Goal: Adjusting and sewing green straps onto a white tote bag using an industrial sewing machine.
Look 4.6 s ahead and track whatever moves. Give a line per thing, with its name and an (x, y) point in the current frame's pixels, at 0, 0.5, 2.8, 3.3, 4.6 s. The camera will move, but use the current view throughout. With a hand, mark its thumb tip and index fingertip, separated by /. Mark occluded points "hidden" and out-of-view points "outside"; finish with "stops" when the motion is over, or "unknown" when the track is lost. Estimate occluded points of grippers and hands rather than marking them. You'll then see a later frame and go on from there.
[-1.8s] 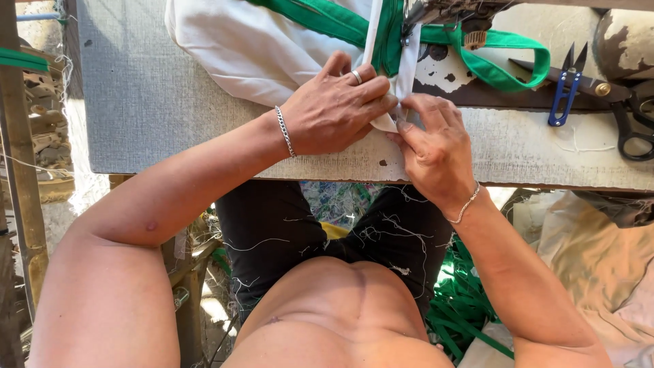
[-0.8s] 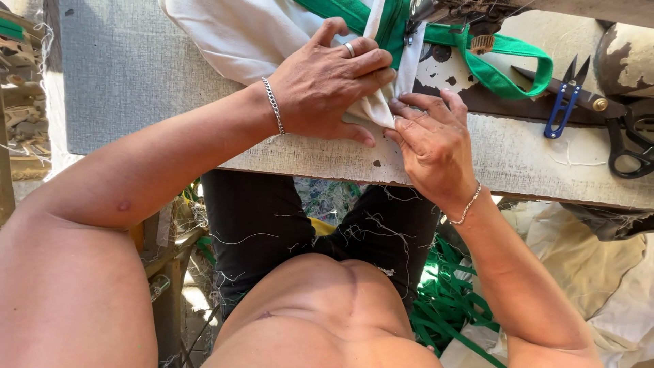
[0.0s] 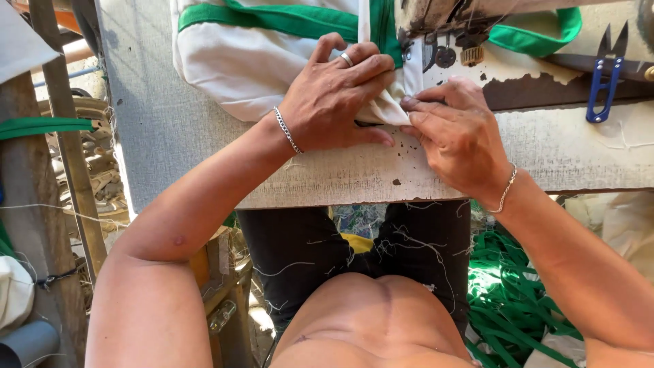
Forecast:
white tote bag with green straps: (291, 46) (281, 41) (281, 57) (277, 51) (279, 61)
left hand: (394, 143)/(390, 75) (390, 115)/(384, 65) (382, 78)/(376, 88) (390, 101)/(389, 78) (394, 131)/(407, 78)
right hand: (404, 122)/(403, 117) (397, 106)/(401, 100) (442, 117)/(449, 97) (395, 102)/(398, 100) (413, 85)/(410, 85)

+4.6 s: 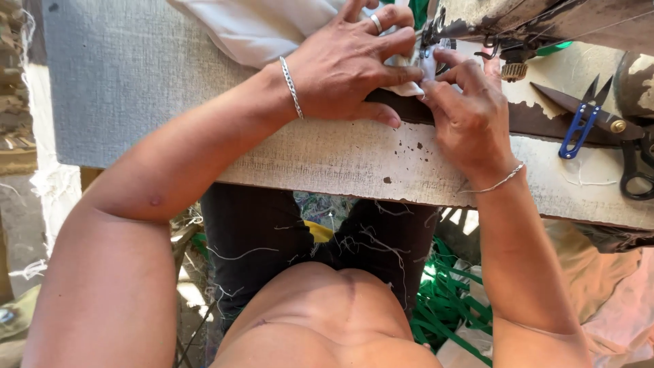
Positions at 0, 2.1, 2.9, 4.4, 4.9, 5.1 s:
white tote bag with green straps: (291, 18) outside outside (212, 61) (196, 71) (211, 78)
left hand: (400, 128)/(425, 77) (317, 126)/(323, 108) (311, 143)/(327, 122) (286, 161)/(259, 157) (259, 146)/(243, 153) (248, 145)/(247, 146)
right hand: (426, 86)/(424, 84) outside/(621, 202) (340, 117)/(357, 131) (316, 133)/(304, 120) (571, 109)/(595, 109) (568, 133)/(583, 113)

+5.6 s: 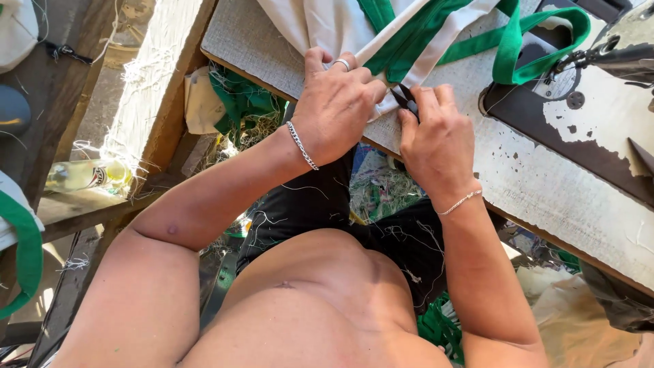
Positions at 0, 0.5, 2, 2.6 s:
white tote bag with green straps: (378, 29) (376, 29) (371, 38) (371, 47)
left hand: (374, 97)/(372, 100) (362, 92)/(369, 97) (360, 179)/(356, 190) (335, 158)/(335, 157)
right hand: (404, 114)/(411, 91) (403, 113)/(411, 91) (498, 118)/(514, 102) (381, 106)/(382, 120)

